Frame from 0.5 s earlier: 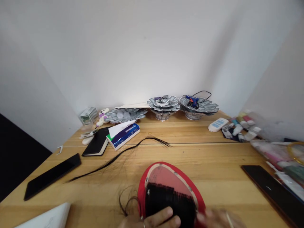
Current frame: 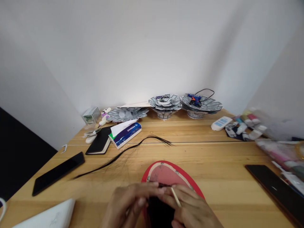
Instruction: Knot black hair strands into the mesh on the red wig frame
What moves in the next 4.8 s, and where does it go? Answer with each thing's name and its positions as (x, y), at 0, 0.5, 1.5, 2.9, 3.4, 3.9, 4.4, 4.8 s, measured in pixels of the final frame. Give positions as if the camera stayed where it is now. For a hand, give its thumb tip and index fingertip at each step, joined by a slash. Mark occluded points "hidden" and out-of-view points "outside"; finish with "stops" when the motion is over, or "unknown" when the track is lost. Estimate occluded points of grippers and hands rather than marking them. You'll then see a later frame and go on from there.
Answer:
wooden-handled hair knotting needle: (178, 200) (243, 199) (216, 187) hidden (207, 187) (201, 183) (200, 186) (205, 183)
small lock of black hair: hidden (135, 183) (139, 180) hidden (138, 172) stops
left hand: (149, 193)/(162, 186) (174, 212)/(175, 214) (171, 210)/(180, 200) unknown
right hand: (168, 216)/(161, 207) (227, 176)/(215, 167) (196, 174)/(188, 178) unknown

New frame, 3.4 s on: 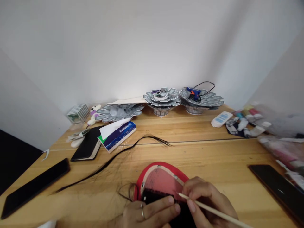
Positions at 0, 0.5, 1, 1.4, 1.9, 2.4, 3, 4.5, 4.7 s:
wooden-handled hair knotting needle: (219, 213) (212, 207) (210, 211) (217, 208) (216, 211) (216, 212) (216, 215) (237, 182) (237, 183)
small lock of black hair: (129, 192) (129, 190) (130, 189) (130, 189) (129, 190) (130, 190) (130, 190) (166, 190) (156, 192)
left hand: (169, 225)/(178, 212) (167, 214)/(175, 206) (169, 219)/(175, 206) (167, 221)/(175, 213) (169, 222)/(172, 222) (169, 220)/(175, 217) (165, 221)/(175, 208) (162, 188)/(162, 203) (165, 190)/(162, 209)
right hand: (189, 197)/(190, 204) (186, 194)/(189, 203) (184, 195)/(186, 203) (184, 191)/(190, 206) (183, 190)/(189, 205) (184, 190)/(187, 205) (184, 190)/(185, 205) (181, 178)/(187, 195) (181, 179)/(188, 196)

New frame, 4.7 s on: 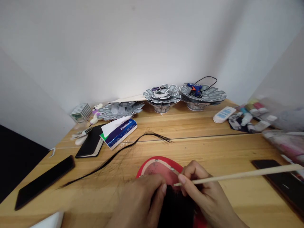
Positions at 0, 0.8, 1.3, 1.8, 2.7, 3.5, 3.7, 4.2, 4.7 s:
wooden-handled hair knotting needle: (236, 175) (225, 168) (224, 167) (225, 168) (217, 164) (210, 163) (215, 164) (225, 172) (214, 164)
small lock of black hair: (155, 185) (122, 192) (122, 191) (124, 189) (168, 187) (163, 184) (162, 181) stops
left hand: (163, 183)/(161, 201) (154, 197)/(162, 198) (149, 203)/(160, 207) (172, 208)/(176, 220) (168, 192)/(164, 209) (165, 178)/(168, 193) (162, 175)/(164, 191) (161, 175)/(161, 191) (161, 176)/(163, 194)
right hand: (179, 172)/(186, 189) (178, 170)/(185, 184) (178, 169)/(185, 185) (178, 169)/(186, 185) (181, 169)/(185, 182) (178, 171)/(185, 181) (179, 170)/(185, 181) (179, 173)/(183, 185) (180, 169)/(184, 180)

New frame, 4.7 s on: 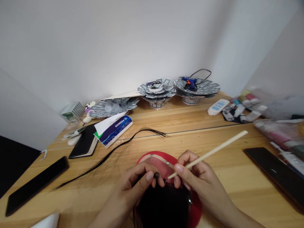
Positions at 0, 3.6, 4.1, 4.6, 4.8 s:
wooden-handled hair knotting needle: (208, 155) (215, 188) (204, 191) (204, 194) (204, 195)
small lock of black hair: (156, 175) (124, 179) stops
left hand: (155, 171)/(158, 188) (160, 203)/(165, 204) unknown
right hand: (174, 162)/(178, 173) (186, 176)/(180, 184) (178, 177)/(184, 190) (179, 179)/(183, 192) (179, 179)/(183, 192)

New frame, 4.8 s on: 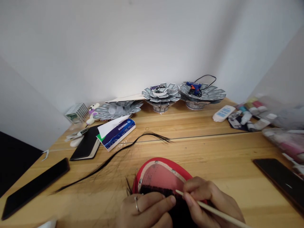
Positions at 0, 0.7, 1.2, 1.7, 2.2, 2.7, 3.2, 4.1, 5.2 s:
wooden-handled hair knotting needle: (217, 212) (244, 196) (237, 175) (229, 172) (229, 172) (229, 171) (217, 167) (223, 166) (231, 176)
small lock of black hair: (128, 187) (129, 187) (121, 198) (114, 209) (112, 209) (115, 201) hidden hidden (161, 190)
left hand: (186, 222)/(176, 199) (167, 216)/(169, 218) (164, 188)/(163, 206) (158, 195)/(165, 201) (150, 204)/(162, 204) (159, 201)/(168, 209) (167, 207)/(173, 220) (164, 201)/(171, 216) (160, 183)/(166, 198)
right hand: (187, 191)/(193, 206) (188, 182)/(190, 197) (185, 175)/(190, 190) (185, 172)/(190, 188) (186, 172)/(191, 187) (185, 173)/(190, 189) (185, 169)/(188, 183) (188, 171)/(189, 186) (186, 179)/(182, 196)

